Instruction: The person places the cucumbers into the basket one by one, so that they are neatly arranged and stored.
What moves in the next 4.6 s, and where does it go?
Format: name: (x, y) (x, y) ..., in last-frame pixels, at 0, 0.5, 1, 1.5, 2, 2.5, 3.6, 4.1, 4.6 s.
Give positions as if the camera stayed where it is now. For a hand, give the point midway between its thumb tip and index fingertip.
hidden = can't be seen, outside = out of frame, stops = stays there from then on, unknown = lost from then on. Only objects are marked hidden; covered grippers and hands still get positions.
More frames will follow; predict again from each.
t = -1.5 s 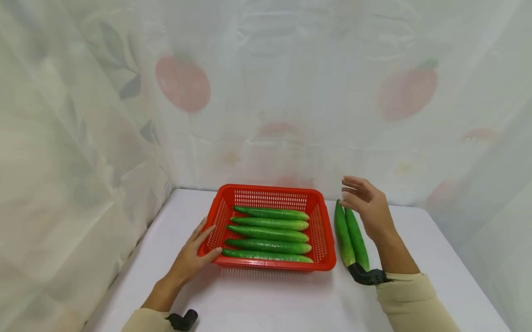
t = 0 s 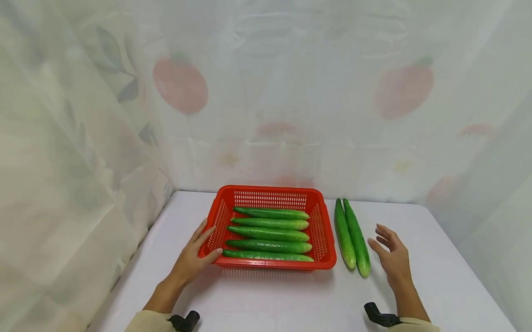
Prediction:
green cucumber: (357, 237) (357, 237) (355, 234) (358, 233) (372, 226) (373, 213) (325, 196) (296, 203) hidden
right hand: (369, 232) (361, 242) (358, 247) (367, 247) (388, 241) (391, 225) (349, 204) (319, 206) unknown

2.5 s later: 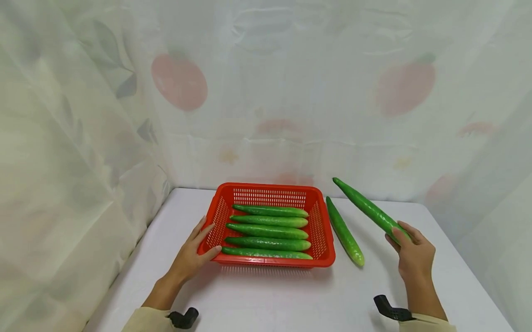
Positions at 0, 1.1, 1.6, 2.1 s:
green cucumber: (372, 211) (324, 194) (295, 201) hidden
right hand: (390, 224) (349, 202) (318, 204) unknown

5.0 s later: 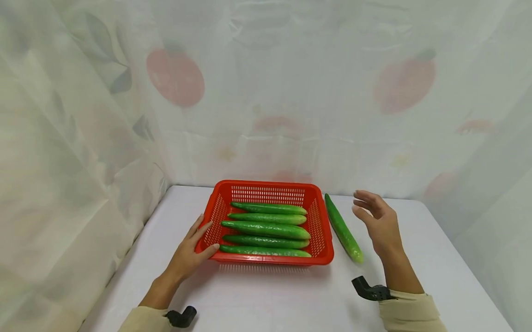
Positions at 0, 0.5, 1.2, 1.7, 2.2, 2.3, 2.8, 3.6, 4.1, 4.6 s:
green cucumber: (343, 229) (343, 229) (343, 229) (343, 229) (342, 227) (341, 227) (355, 226) (371, 207) (344, 201) (321, 199)
right hand: (350, 200) (361, 212) (355, 229) (348, 235) (345, 239) (347, 239) (366, 236) (390, 214) (364, 207) (343, 202)

